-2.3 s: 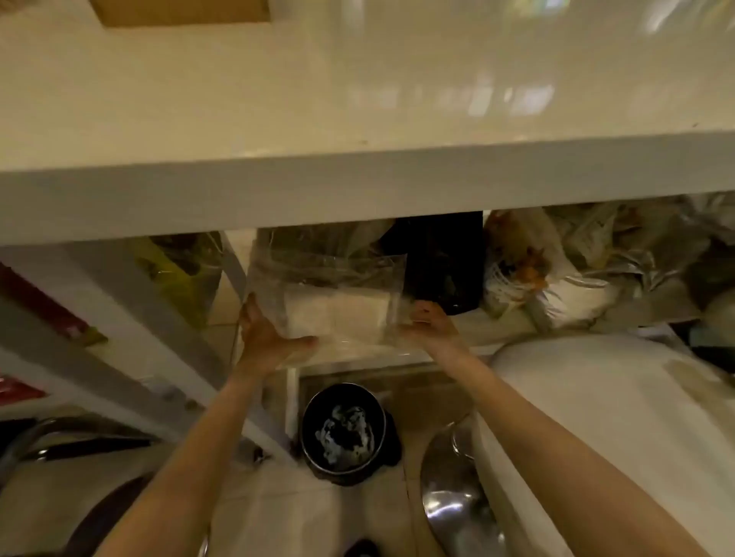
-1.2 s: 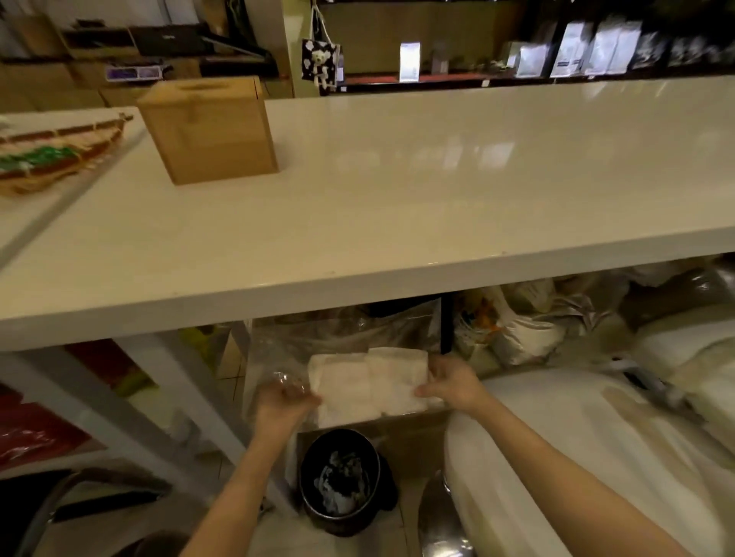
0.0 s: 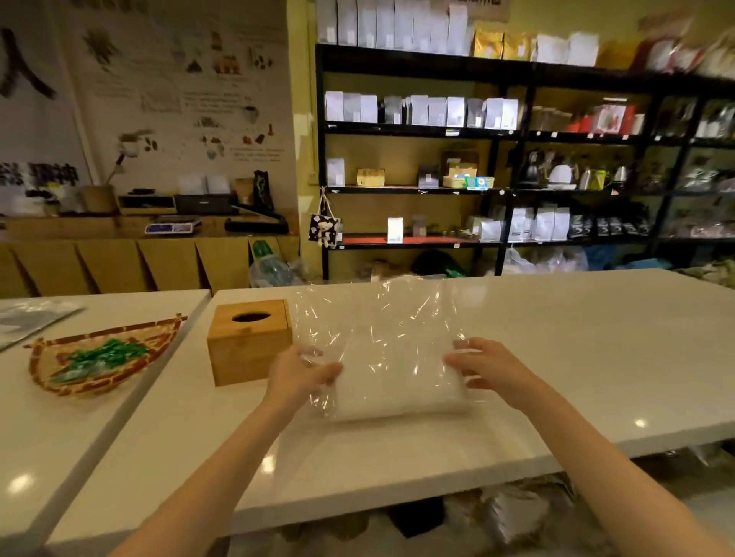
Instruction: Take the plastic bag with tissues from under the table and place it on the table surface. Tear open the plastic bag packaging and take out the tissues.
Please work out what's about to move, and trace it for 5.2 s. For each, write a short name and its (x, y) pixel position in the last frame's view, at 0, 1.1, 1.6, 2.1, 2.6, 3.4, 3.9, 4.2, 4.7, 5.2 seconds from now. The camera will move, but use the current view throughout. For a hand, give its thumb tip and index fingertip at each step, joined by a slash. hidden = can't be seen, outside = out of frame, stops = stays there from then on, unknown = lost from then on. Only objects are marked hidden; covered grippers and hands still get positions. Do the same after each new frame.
clear plastic bag: (385, 350) (384, 358) (393, 367) (399, 360) (386, 358) (359, 365) (360, 369) (361, 367) (371, 417) (389, 439)
stack of white tissues: (367, 379) (366, 389) (373, 395) (377, 388) (366, 385) (327, 391) (360, 386) stops
stack of white tissues: (431, 374) (424, 377) (430, 385) (432, 378) (422, 375) (371, 383) (410, 377) stops
left hand: (342, 369)/(323, 356) (423, 314)/(429, 331) (418, 318)/(427, 341) (416, 316)/(431, 348) (378, 338)/(377, 346) (327, 315)/(343, 326) (323, 317)/(347, 343) (323, 313)/(352, 342) (390, 393)/(386, 363) (392, 389)/(383, 361)
right hand: (442, 359)/(447, 348) (437, 348)/(445, 355) (441, 349)/(442, 352) (442, 329)/(444, 333) (443, 332)/(440, 327) (334, 352)/(338, 350) (336, 343)/(339, 344) (352, 327)/(353, 327) (392, 479)/(382, 476) (399, 389)/(403, 363)

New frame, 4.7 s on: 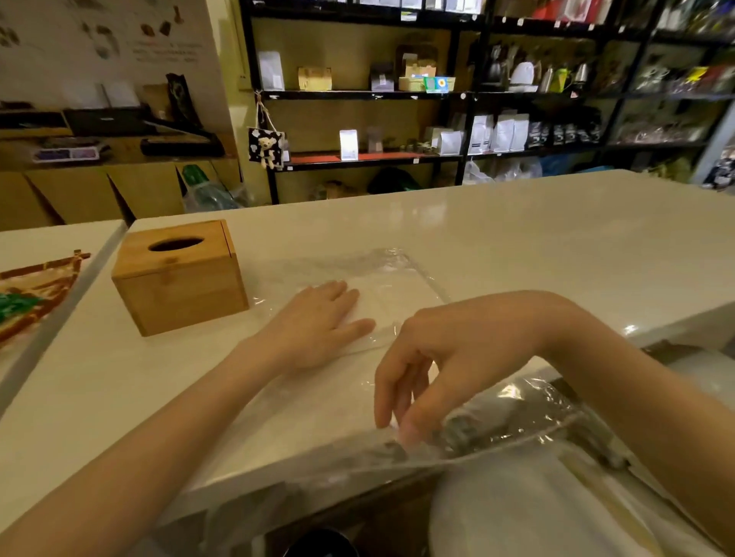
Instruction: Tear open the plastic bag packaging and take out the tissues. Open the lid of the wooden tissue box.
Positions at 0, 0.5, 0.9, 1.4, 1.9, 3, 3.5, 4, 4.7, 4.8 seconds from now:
clear plastic bag: (367, 362) (387, 381) (353, 320) (345, 279) stops
stack of white tissues: (333, 316) (330, 310) (321, 277) (319, 263) stops
stack of white tissues: (396, 299) (392, 301) (380, 275) (377, 259) stops
wooden tissue box with hinged lid: (179, 276) (179, 276) (179, 276) (179, 276) (179, 276) (185, 279) (180, 300) (188, 308) (183, 311) (181, 311)
left hand: (371, 319)/(361, 286) (373, 315)/(357, 283) (350, 282)/(342, 255) (344, 268)/(336, 245) (237, 246)/(220, 203) (170, 266)/(145, 234) (107, 207)/(123, 218) (124, 228)/(130, 225) (125, 230)/(138, 225) (127, 229)/(140, 223)
right hand: (396, 428)/(380, 423) (382, 313)/(381, 283) (369, 272)/(368, 256) (365, 257)/(359, 248) (258, 236)/(253, 198) (188, 258)/(192, 231) (190, 189)/(206, 230) (215, 205)/(209, 227) (209, 238)/(204, 221) (207, 236)/(203, 221)

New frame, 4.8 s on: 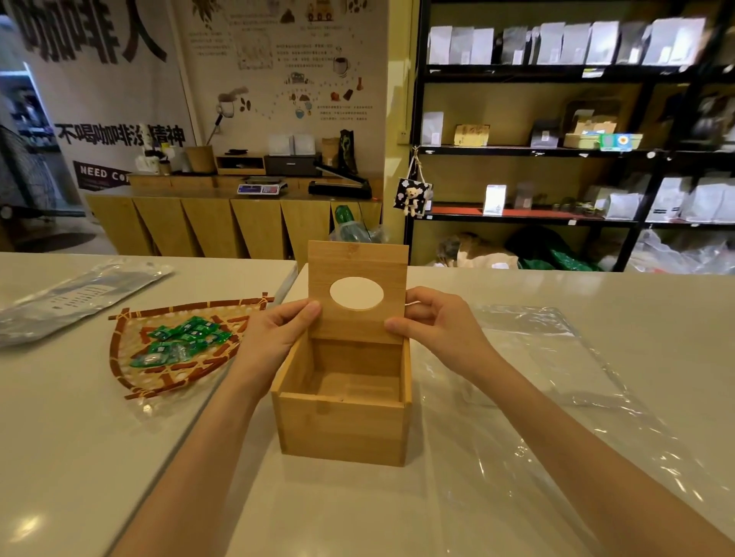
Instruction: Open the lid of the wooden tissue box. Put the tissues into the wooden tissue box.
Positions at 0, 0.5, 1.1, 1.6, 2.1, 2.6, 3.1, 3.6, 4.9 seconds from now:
clear plastic bag: (563, 413) (563, 413) (612, 464) (683, 471) (604, 445) (574, 462) (571, 466) (574, 475) (556, 424)
stack of white tissues: (494, 361) (494, 361) (505, 376) (529, 403) (525, 410) (544, 436) outside outside (396, 331)
stack of white tissues: (551, 364) (551, 364) (569, 365) (585, 383) (595, 393) stops
left hand: (319, 300)/(327, 292) (480, 361)/(473, 312) outside/(626, 486) (698, 490)/(704, 477) (506, 351)/(493, 336) (500, 349)/(488, 355) (502, 366)/(490, 358) (503, 388)/(493, 361) (389, 326)/(393, 320)
right hand: (387, 318)/(385, 301) (529, 428)/(524, 376) (639, 526)/(602, 445) outside/(677, 525) (538, 437)/(515, 382) (568, 493)/(545, 430) outside outside (469, 324)/(465, 258)

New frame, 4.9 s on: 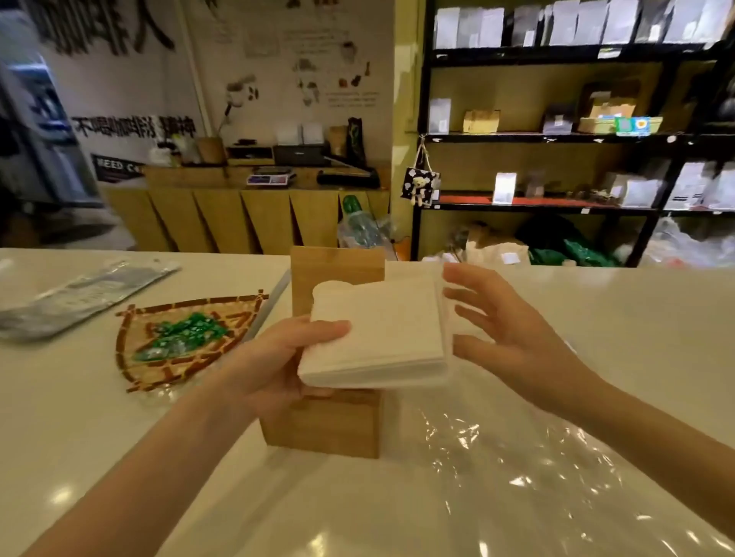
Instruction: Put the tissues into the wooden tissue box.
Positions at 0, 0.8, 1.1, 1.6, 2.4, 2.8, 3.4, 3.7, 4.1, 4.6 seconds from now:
clear plastic bag: (540, 459) (540, 459) (540, 459) (540, 459) (540, 459) (540, 459) (540, 459) (540, 459) (540, 459) (536, 496)
stack of white tissues: (377, 331) (327, 343) (327, 349) (329, 363) (326, 376) (325, 379) (323, 382) (326, 379) (341, 385) (368, 395)
left hand: (356, 332)/(365, 325) (305, 313)/(305, 315) (307, 317)/(305, 314) (311, 339)/(301, 326) (307, 352)/(301, 348) (289, 376)/(306, 352) (281, 374)/(303, 352) (293, 382)/(306, 360) (445, 367)/(434, 335) outside/(669, 490)
right hand: (432, 331)/(430, 268) (360, 318)/(358, 325) (361, 315)/(360, 323) (363, 323)/(352, 316) (360, 345)/(350, 350) (363, 369)/(362, 360) (360, 368)/(360, 367) (352, 387)/(348, 368) (439, 369)/(424, 323) outside/(705, 498)

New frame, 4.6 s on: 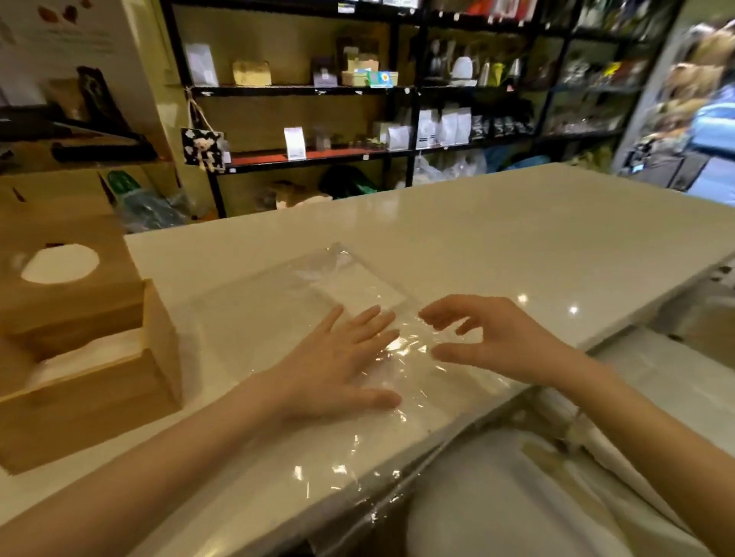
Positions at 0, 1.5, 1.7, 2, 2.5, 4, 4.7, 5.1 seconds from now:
clear plastic bag: (333, 373) (326, 374) (318, 378) (324, 380) (338, 373) (246, 292) stops
stack of white tissues: (358, 293) (376, 326) (396, 367) (421, 395) (530, 346) (63, 315) (88, 330) (90, 346)
left hand: (404, 397)/(404, 322) (326, 272)/(329, 269) (325, 278)/(328, 267) (326, 282)/(330, 269) (326, 278)/(333, 269) outside outside/(16, 301) outside
right hand: (426, 354)/(413, 313) (381, 372)/(375, 324) (411, 435)/(406, 356) (457, 472)/(435, 394) (595, 357)/(589, 302) (115, 236)/(95, 292) (89, 283)/(91, 267) (100, 282)/(84, 270)

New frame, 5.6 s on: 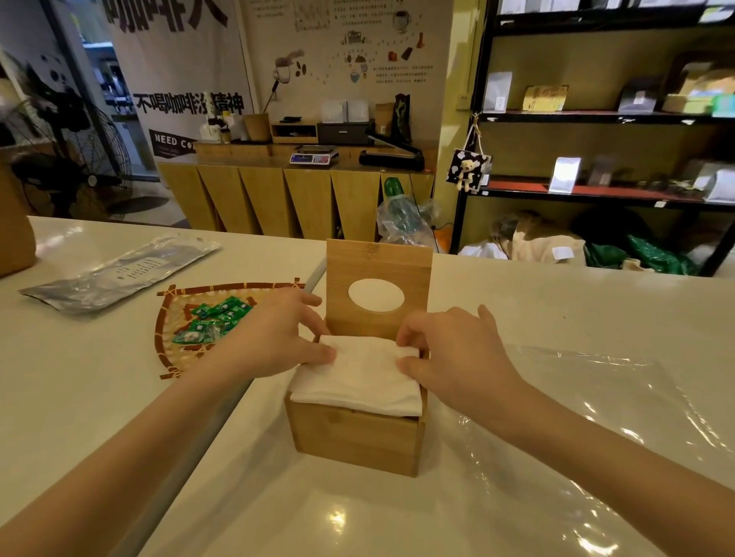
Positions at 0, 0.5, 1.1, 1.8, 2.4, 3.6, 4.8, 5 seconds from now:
stack of white tissues: (359, 374) (362, 381) (357, 381) (358, 381) (355, 384) (360, 408) stops
left hand: (337, 347)/(336, 336) (339, 355)/(333, 345) (324, 394)/(337, 351) (344, 401)/(358, 343) (367, 393)/(359, 349) (398, 366)/(412, 349) (350, 290)/(373, 220) (340, 291)/(357, 254)
right hand: (397, 346)/(395, 337) (406, 355)/(411, 365) (394, 404)/(399, 369) (376, 394)/(372, 361) (367, 388)/(358, 364) (391, 284)/(388, 246) (399, 260)/(388, 246) (399, 279)/(382, 256)

